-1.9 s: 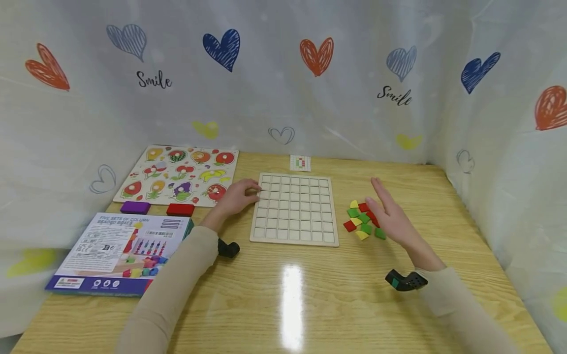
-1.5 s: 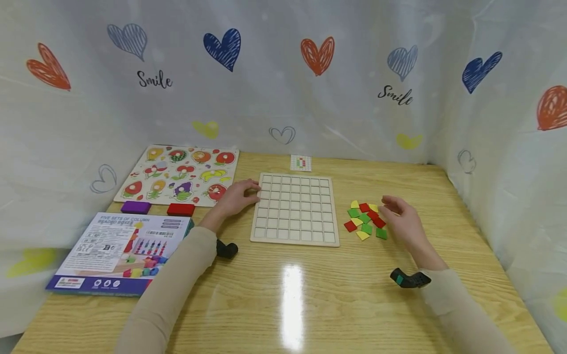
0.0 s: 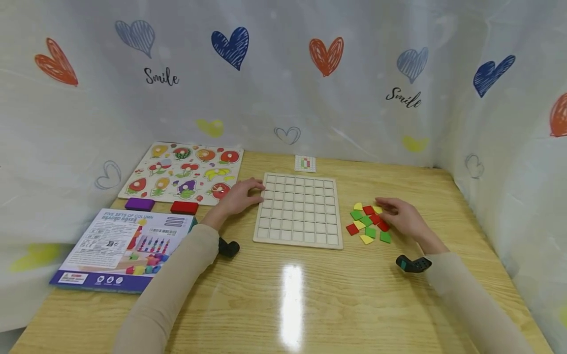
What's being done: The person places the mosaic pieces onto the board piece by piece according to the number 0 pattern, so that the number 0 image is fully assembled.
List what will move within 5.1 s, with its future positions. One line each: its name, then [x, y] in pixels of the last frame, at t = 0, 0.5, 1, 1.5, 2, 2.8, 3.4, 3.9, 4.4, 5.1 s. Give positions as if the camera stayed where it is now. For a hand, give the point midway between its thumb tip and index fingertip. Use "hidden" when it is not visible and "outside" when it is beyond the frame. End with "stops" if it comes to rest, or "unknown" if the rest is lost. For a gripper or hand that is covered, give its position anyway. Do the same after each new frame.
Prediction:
yellow triangle tile: [377, 209] [381, 208] [382, 209] [347, 192] [304, 187] [289, 188] stops
right hand: [376, 207] [377, 209] [379, 209] [345, 193] [301, 188] [288, 187] [287, 188] [288, 188] [300, 183] [375, 204]

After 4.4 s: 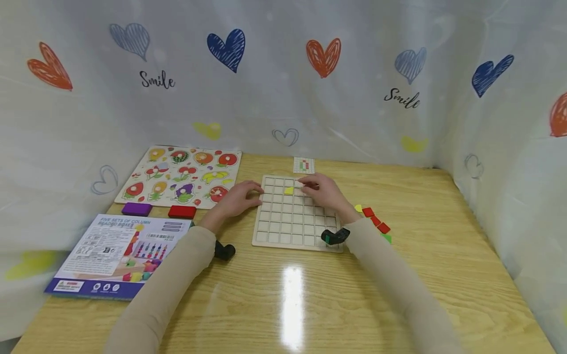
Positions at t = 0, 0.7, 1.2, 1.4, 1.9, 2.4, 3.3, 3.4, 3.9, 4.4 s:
yellow triangle tile: [366, 242] [366, 242] [366, 242] [366, 242] [365, 242] [366, 243] [366, 244] [365, 241] [349, 213] [318, 195]
right hand: [298, 185] [375, 206] [376, 226] [367, 241] [367, 246] [365, 245] [362, 246] [362, 244] [346, 214] [314, 196]

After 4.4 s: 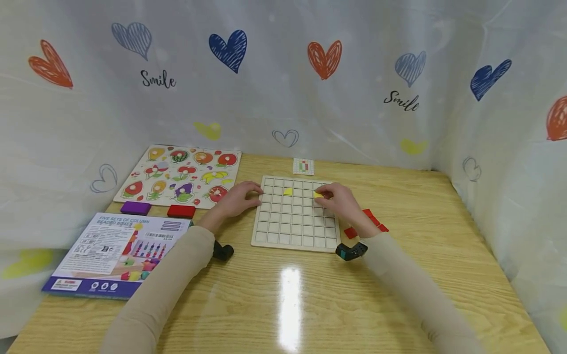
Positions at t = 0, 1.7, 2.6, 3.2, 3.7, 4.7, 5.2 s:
yellow triangle tile: [318, 196] [307, 193] stops
right hand: [313, 197] [304, 192] [305, 193] [330, 193] [387, 224] [385, 229] [385, 230]

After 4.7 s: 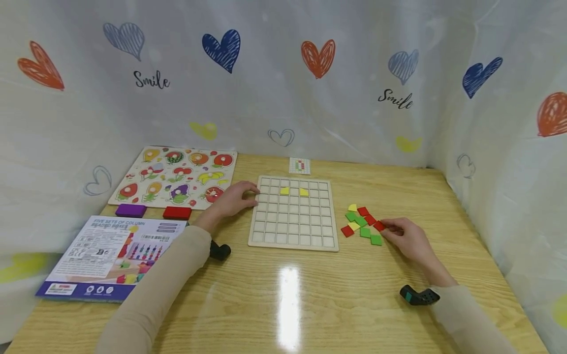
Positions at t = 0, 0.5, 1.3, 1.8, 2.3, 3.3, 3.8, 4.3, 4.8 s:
red square tile: [379, 226] [382, 227] [384, 227] [381, 210] [345, 195] [296, 191] stops
right hand: [381, 227] [381, 228] [381, 227] [380, 211] [345, 196] [296, 189] [293, 190] [293, 190] [300, 183]

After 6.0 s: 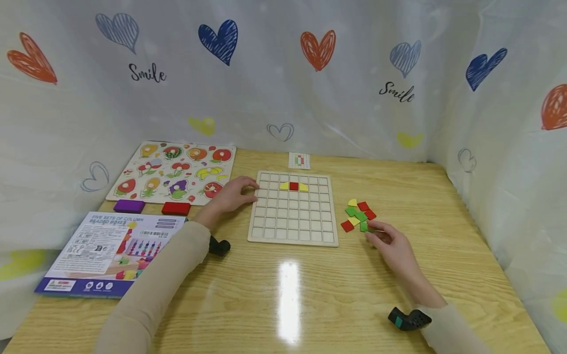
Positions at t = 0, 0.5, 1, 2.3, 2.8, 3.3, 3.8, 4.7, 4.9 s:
red square tile: [369, 214] [369, 214] [369, 214] [387, 212] [387, 206] [359, 199] [327, 199] [305, 196] [304, 196]
right hand: [365, 228] [377, 218] [371, 214] [386, 212] [386, 205] [359, 199] [326, 199] [304, 195] [304, 196]

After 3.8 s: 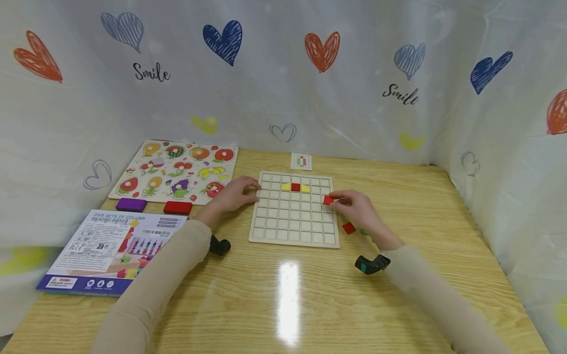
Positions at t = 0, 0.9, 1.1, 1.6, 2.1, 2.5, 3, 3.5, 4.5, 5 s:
red square tile: [329, 201] [307, 197] stops
right hand: [328, 201] [306, 196] [306, 197] [305, 197] [305, 196] [306, 195] [340, 198] [378, 203] [362, 206] [373, 206]

